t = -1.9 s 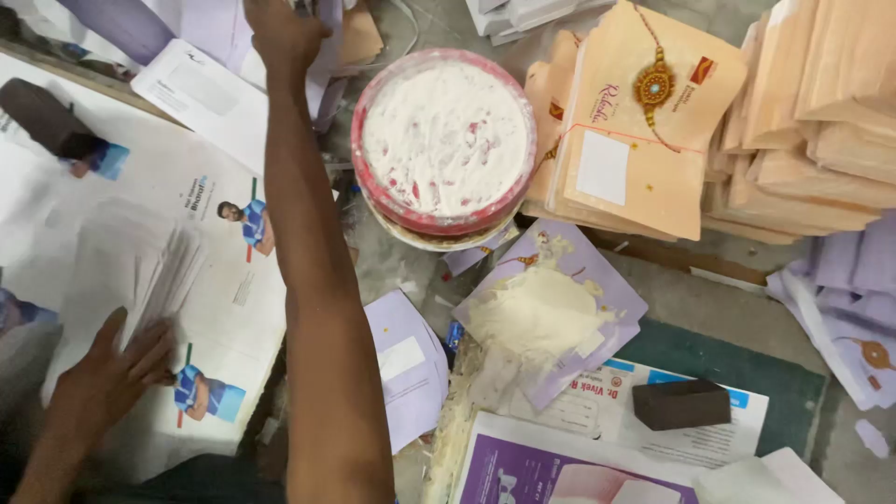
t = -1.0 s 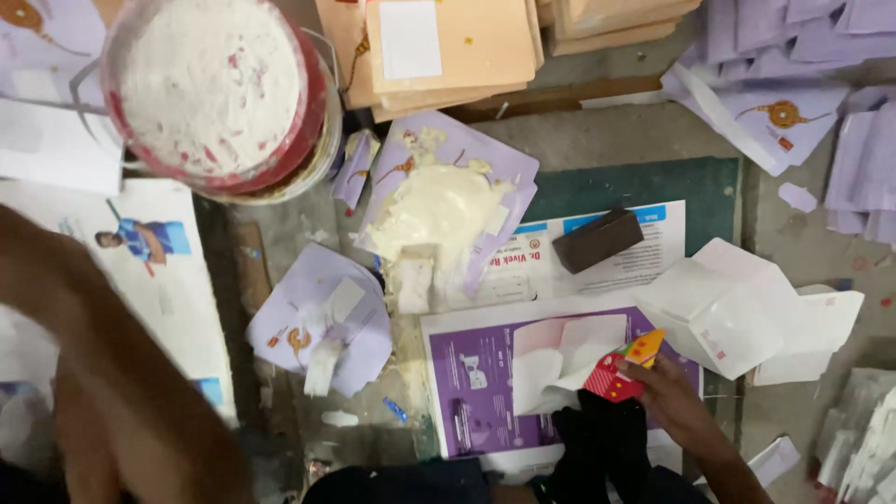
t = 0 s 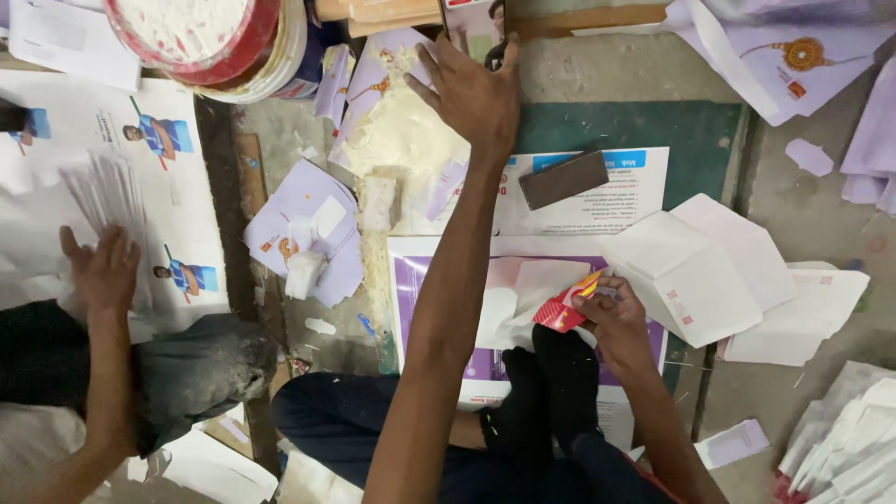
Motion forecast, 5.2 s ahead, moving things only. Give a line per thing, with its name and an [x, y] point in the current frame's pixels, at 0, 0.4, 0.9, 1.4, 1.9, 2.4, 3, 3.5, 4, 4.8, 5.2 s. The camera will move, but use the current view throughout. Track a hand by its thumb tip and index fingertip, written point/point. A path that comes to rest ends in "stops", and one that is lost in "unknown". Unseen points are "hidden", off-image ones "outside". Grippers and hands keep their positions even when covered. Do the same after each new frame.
smartphone: [476, 28] [474, 62] stops
stack of white envelope blanks with red and yellow print: [535, 301] [536, 297] [526, 318] [528, 311] [528, 301] [523, 305] [518, 294] [518, 314] [521, 302] stops
left hand: [518, 44]/[439, 36] [507, 239]/[494, 226] [538, 351]/[541, 330] [505, 314]/[501, 290] [521, 330]/[521, 321] [527, 344]/[523, 310] [506, 318]/[499, 304] [531, 350]/[533, 336] [504, 325]/[497, 297] [494, 344]/[488, 327] [504, 348]/[500, 328]
right hand: [580, 301]/[592, 285] [585, 306]/[589, 286] [584, 311]/[580, 299] [580, 320]/[583, 291] [577, 319]/[580, 294] [585, 312]/[582, 291] [576, 316]/[577, 286] [571, 321]/[574, 296] [580, 315]/[580, 288] [586, 308]/[586, 289] [587, 308]/[589, 298]

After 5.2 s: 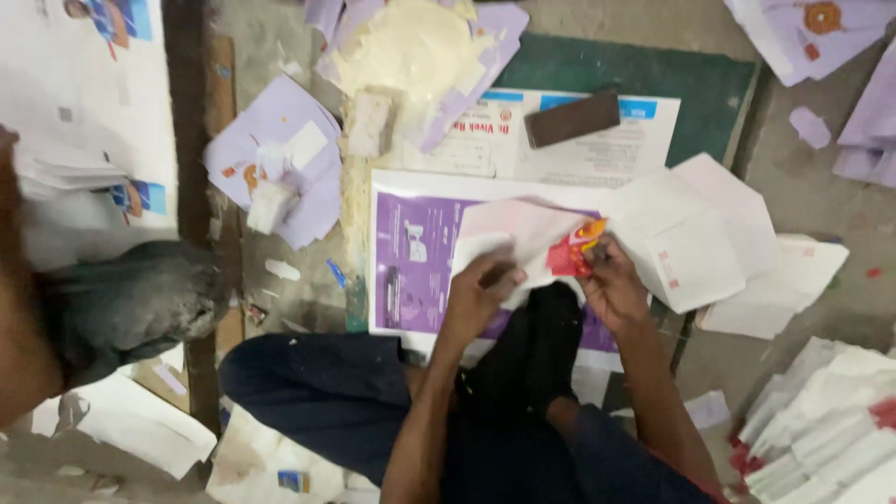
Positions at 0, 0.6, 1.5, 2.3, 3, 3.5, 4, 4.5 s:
left hand: [509, 283]/[505, 263] [511, 283]/[504, 261] [508, 278]/[496, 267] [509, 271]/[502, 260] [522, 287]/[512, 265] [479, 289]/[464, 294] [468, 278]/[462, 276] [465, 202]/[449, 170]
right hand: [591, 255]/[593, 244] [586, 261]/[587, 239] [591, 253]/[593, 237] [594, 251]/[595, 236] [522, 249]/[541, 228] [504, 295]/[516, 253] [501, 290]/[509, 238] [495, 288]/[515, 230]

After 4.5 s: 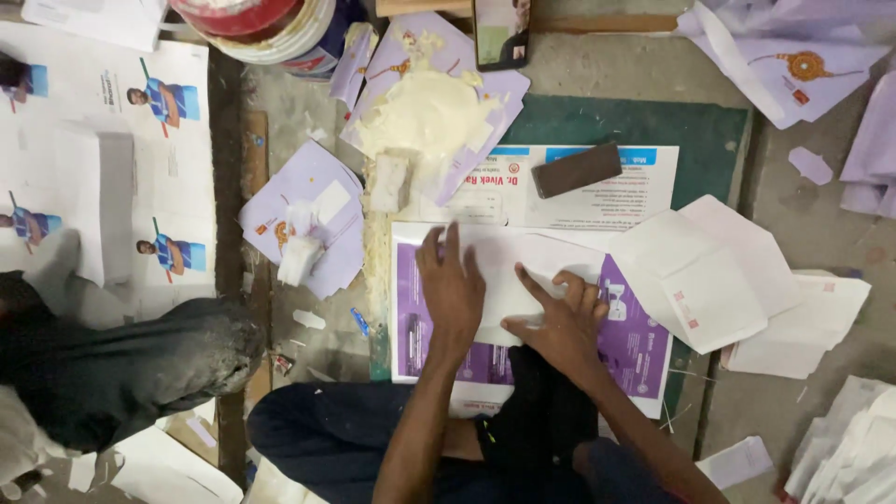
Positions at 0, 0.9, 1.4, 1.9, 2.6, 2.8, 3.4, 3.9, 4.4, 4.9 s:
stack of white envelope blanks with red and yellow print: [526, 280] [525, 286] [525, 286] [514, 297] [503, 294] stops
stack of white envelope blanks with red and yellow print: [703, 273] [703, 273] [703, 273] [703, 273] [702, 268] [710, 265] [676, 336] [572, 304] [542, 292] [564, 288]
left hand: [469, 249]/[452, 220] [522, 81]/[487, 32] [495, 109]/[477, 73] [534, 283]/[527, 304] [652, 326]/[615, 280] [665, 306]/[635, 273] [617, 358]/[612, 331] [527, 351]/[525, 344] [502, 342]/[504, 362] [523, 262]/[523, 257]
right hand: [502, 331]/[519, 273] [508, 319]/[522, 268] [507, 321]/[522, 267] [511, 320]/[553, 254] [709, 300]/[702, 280] [711, 302]/[701, 284] [709, 322]/[760, 269] [604, 339]/[612, 314] [590, 296]/[585, 267] [633, 290]/[639, 276]

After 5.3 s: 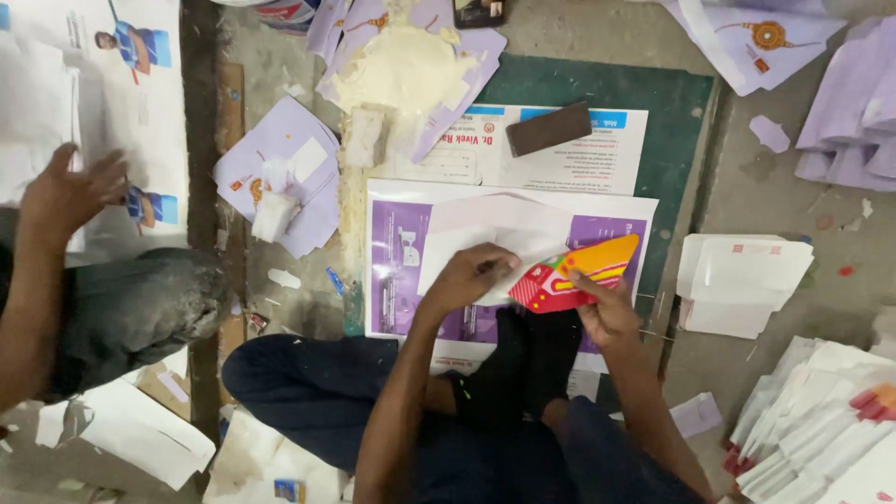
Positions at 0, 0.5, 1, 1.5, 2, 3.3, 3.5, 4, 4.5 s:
stack of white envelope blanks with red and yellow print: [539, 256] [532, 250] [513, 245] [514, 248] [511, 249] [504, 260] [502, 257] [506, 250] [506, 249]
left hand: [514, 275]/[520, 267] [491, 251]/[497, 250] [475, 262]/[469, 247] [472, 259]/[475, 247] [469, 278]/[463, 268] [483, 287]/[474, 273] [510, 298]/[512, 281] [488, 268]/[482, 246] [486, 277]/[479, 261]
right hand: [576, 276]/[585, 255] [562, 262]/[580, 244] [568, 261]/[578, 242] [572, 260]/[580, 243] [570, 265]/[578, 246] [565, 271]/[571, 254] [572, 258]/[573, 246] stops

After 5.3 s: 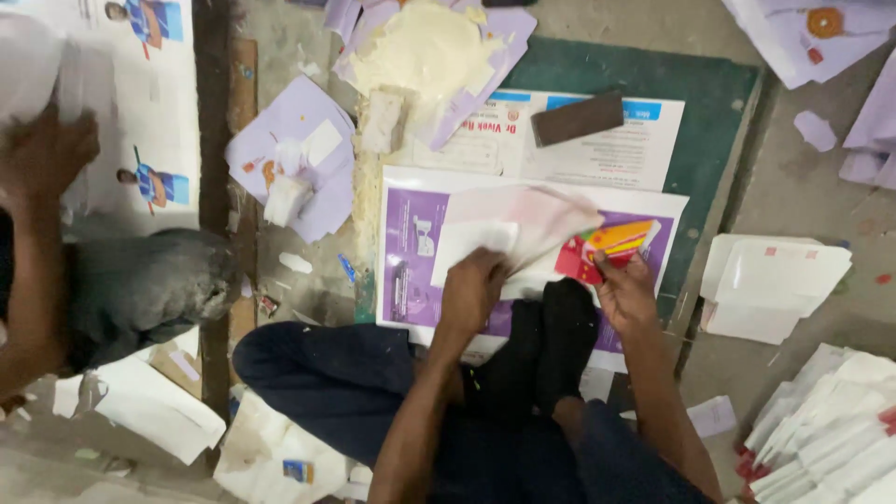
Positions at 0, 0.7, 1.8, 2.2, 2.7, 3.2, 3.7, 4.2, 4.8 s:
left hand: [507, 274]/[503, 261] [522, 273]/[510, 252] [522, 274]/[512, 254] [521, 273]/[514, 261] [519, 273]/[513, 258] [522, 270]/[513, 257] [522, 266]/[514, 258] [519, 266]/[515, 251] [540, 269]/[531, 251]
right hand: [598, 257]/[605, 239] [602, 257]/[611, 234] [602, 261]/[612, 232] [604, 258]/[617, 230] stops

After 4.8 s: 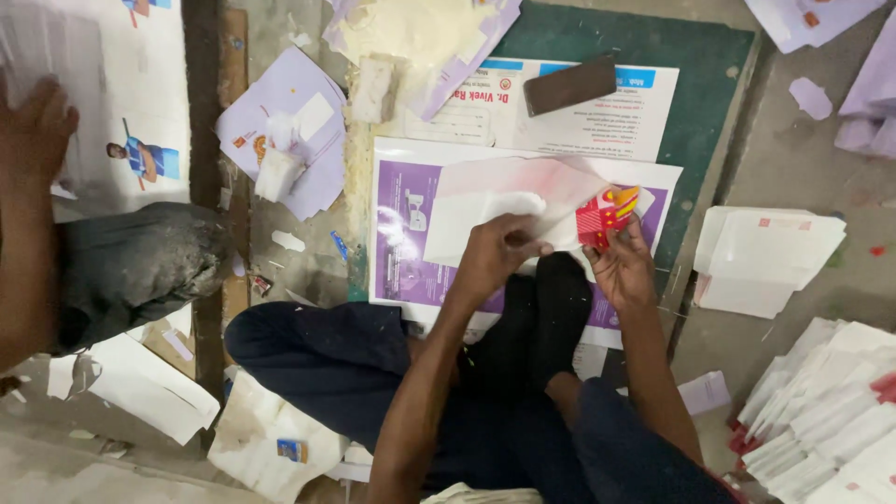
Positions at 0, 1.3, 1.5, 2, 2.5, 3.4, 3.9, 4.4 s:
stack of white envelope blanks with red and yellow print: [529, 210] [549, 205] [548, 212] [554, 214] [555, 216] [536, 198] [533, 197] [538, 186]
left hand: [534, 244]/[525, 226] outside outside outside outside [544, 210]/[534, 189] [536, 216]/[531, 201] [529, 214]/[527, 195]
right hand: [612, 231]/[618, 203] [614, 217]/[619, 198] [612, 223]/[618, 203] [615, 226]/[620, 209] [621, 231]/[627, 212] [623, 228]/[631, 203] [623, 224]/[630, 206] [624, 216]/[633, 204]

